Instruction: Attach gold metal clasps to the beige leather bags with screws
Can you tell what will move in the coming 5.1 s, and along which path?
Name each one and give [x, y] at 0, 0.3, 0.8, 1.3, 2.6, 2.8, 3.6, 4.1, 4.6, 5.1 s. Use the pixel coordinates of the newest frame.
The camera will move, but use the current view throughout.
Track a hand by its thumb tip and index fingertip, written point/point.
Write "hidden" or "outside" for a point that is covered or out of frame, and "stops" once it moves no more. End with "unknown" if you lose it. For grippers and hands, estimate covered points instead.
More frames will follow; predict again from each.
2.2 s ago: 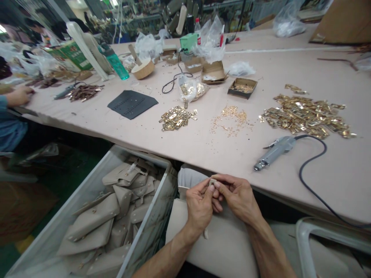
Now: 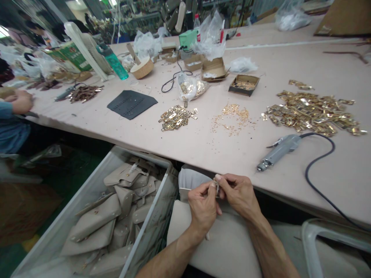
beige leather bag: [220, 239] [218, 237] [218, 236] [217, 238] [219, 242] [219, 235] [179, 202] [176, 201] [197, 217] [204, 231]
gold clasp front plate: [217, 186] [217, 185] [217, 185] [216, 184] [215, 189] [216, 183] [205, 180] [202, 178] stops
gold clasp backing plate: hidden hidden hidden hidden hidden hidden hidden hidden [192, 126] [207, 177]
left hand: [215, 182]/[221, 191] [218, 185]/[222, 179] [221, 186]/[219, 180] [219, 185]/[216, 181] [222, 188]/[215, 185] [223, 189]/[217, 185] [207, 180]/[210, 182] [203, 178]/[206, 181] [203, 177]/[205, 180] [206, 177]/[209, 179]
right hand: [216, 180]/[215, 186] [219, 179]/[216, 177] [219, 179]/[216, 177] [219, 183]/[215, 177] [216, 180]/[215, 183] [217, 180]/[216, 182] [202, 148]/[204, 148] [193, 118]/[195, 116] [191, 128]/[195, 128] [208, 173]/[209, 167]

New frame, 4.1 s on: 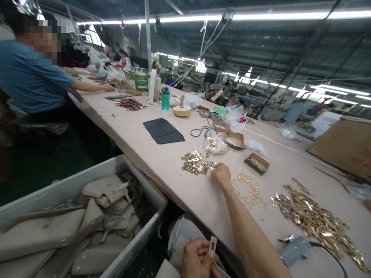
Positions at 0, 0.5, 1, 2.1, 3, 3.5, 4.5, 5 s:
beige leather bag: [175, 265] outside outside outside outside outside outside outside
gold clasp backing plate: hidden [219, 183] [224, 247] [221, 254] [220, 252] [220, 253] [225, 267] [228, 272]
left hand: [218, 247]/[214, 251] [217, 245]/[214, 249] [221, 247]/[220, 251] [224, 261]/[231, 264] [222, 259]/[229, 252] [223, 259]/[228, 252] [225, 273]/[231, 272] outside
right hand: [214, 172]/[215, 170] [220, 185]/[220, 185] [228, 243]/[227, 235] [226, 251]/[224, 248] [225, 252]/[220, 246] [225, 253]/[220, 245] [229, 274]/[225, 261] [231, 277]/[227, 265]

